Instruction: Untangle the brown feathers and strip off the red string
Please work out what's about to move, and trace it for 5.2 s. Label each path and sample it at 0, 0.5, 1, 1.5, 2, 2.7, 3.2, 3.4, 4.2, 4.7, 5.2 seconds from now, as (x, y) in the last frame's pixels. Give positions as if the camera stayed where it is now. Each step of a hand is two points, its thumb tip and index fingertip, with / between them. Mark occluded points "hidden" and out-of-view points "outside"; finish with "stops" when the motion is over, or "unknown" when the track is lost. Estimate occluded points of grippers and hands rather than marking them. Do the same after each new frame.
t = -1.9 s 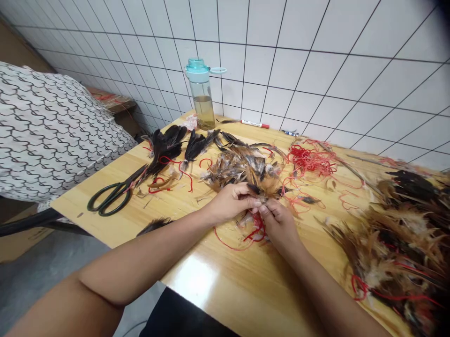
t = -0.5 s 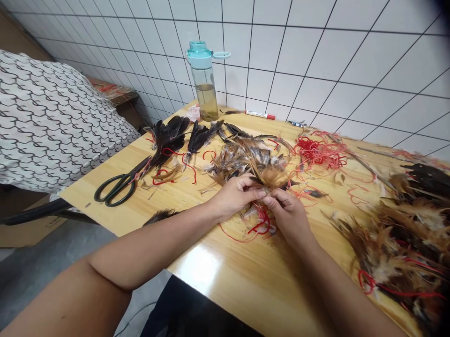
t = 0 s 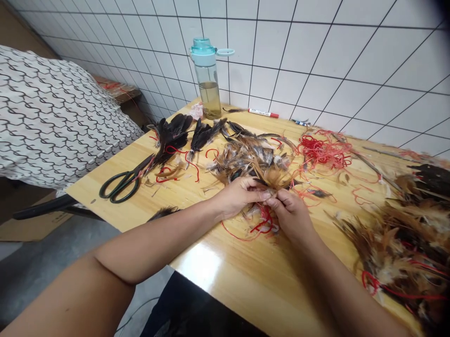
bunch of brown feathers: (273, 179) (284, 174) (292, 172) (273, 181) (275, 179) (290, 172) (288, 173) (288, 173) (286, 175) (279, 177) (279, 176)
left hand: (276, 196)/(272, 194) (252, 216)/(251, 213) (259, 194)/(258, 191) (273, 192)/(263, 190) (263, 183)/(258, 182) (249, 180)/(252, 184) (247, 169)/(246, 166) (242, 170)/(238, 173) (249, 178)/(248, 177) (259, 175)/(256, 172) (256, 178)/(255, 179)
right hand: (268, 197)/(273, 209) (281, 188)/(278, 197) (288, 186)/(284, 195) (270, 195)/(270, 207) (272, 195)/(270, 204) (287, 187)/(283, 194) (286, 187)/(282, 195) (286, 187)/(282, 195) (284, 188)/(280, 199) (279, 191)/(274, 201) (280, 190)/(275, 200)

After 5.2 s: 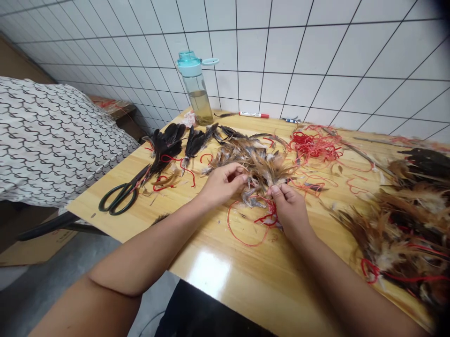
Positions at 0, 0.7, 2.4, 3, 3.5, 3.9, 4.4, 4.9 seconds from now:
bunch of brown feathers: (271, 173) (267, 175) hidden (267, 177) (267, 179) (279, 170) (272, 173) (265, 180)
left hand: (248, 176)/(248, 178) (255, 179)/(248, 178) (253, 182)/(257, 183) (256, 190)/(257, 192) (256, 191)/(259, 192) (253, 195)/(249, 190) (250, 186)/(252, 188) (256, 190)/(251, 194)

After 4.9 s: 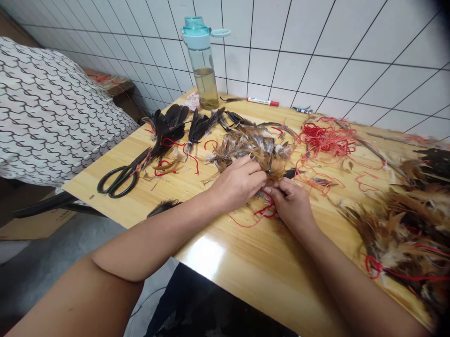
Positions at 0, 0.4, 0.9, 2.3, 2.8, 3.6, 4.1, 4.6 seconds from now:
bunch of brown feathers: (275, 172) (288, 162) (283, 165) (282, 166) (274, 170) (275, 170) (288, 162) (286, 163)
left hand: (266, 181)/(259, 186) (254, 163)/(255, 165) (263, 187)/(261, 189) (252, 187)/(247, 191) (260, 183)/(253, 186) (257, 168)/(262, 164) (245, 172)/(247, 176) (237, 169)/(242, 173)
right hand: (268, 187)/(265, 193) (283, 177)/(279, 185) (281, 179)/(280, 189) (278, 181)/(281, 192) (271, 186)/(271, 197) (270, 185)/(272, 195) (281, 178)/(277, 184) (279, 180)/(279, 190)

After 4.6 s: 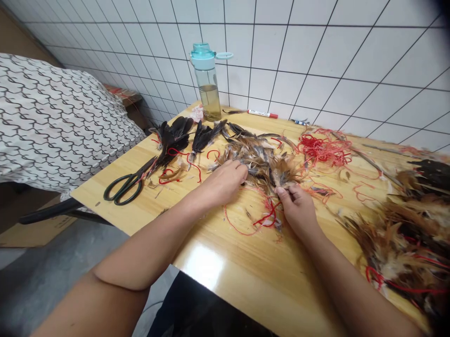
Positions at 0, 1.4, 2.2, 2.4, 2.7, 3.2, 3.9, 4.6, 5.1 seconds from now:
bunch of brown feathers: (284, 173) (276, 180) (276, 182) (277, 182) (273, 185) (269, 182) (276, 178) (287, 174) (282, 177)
left hand: (238, 178)/(242, 182) (269, 191)/(262, 191) (269, 193)/(263, 188) (270, 194)/(263, 193) (275, 200)/(267, 198) (267, 198)/(269, 196) (261, 180)/(259, 176) (224, 185)/(232, 186) (240, 189)/(240, 193)
right hand: (278, 189)/(279, 199) (271, 194)/(269, 197) (268, 196)/(267, 200) (270, 196)/(268, 202) (270, 201)/(265, 206) (270, 203)/(260, 200) (274, 197)/(270, 205) (280, 188)/(281, 199) (278, 193)/(276, 201)

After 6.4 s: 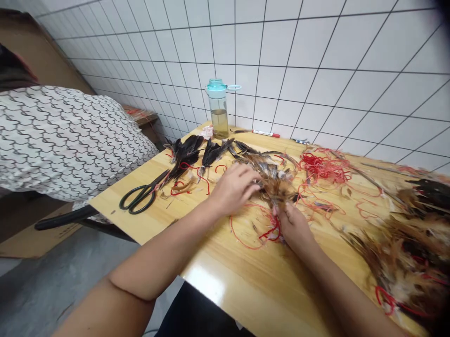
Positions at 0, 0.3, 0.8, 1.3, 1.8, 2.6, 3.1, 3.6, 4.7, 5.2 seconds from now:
left hand: (258, 186)/(259, 182) (224, 190)/(222, 190) (239, 203)/(237, 204) (245, 203)/(253, 207) (270, 197)/(263, 196) (276, 204)/(271, 202) (267, 206)/(270, 200) (272, 195)/(263, 196) (261, 195)/(267, 196) (266, 199)/(267, 202)

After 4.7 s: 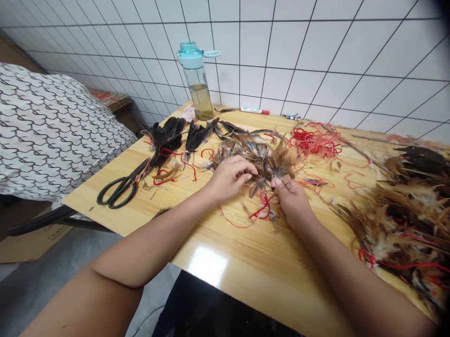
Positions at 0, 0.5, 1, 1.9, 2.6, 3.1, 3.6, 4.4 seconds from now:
bunch of brown feathers: hidden hidden (280, 162) (271, 166) (270, 170) (267, 171) (264, 164) (266, 170)
left hand: (250, 175)/(256, 176) (255, 179)/(257, 182) (245, 178)/(261, 176) (266, 178)/(261, 173) (266, 186)/(259, 182) (267, 189)/(261, 191) (269, 183)/(267, 180) (270, 187)/(268, 183)

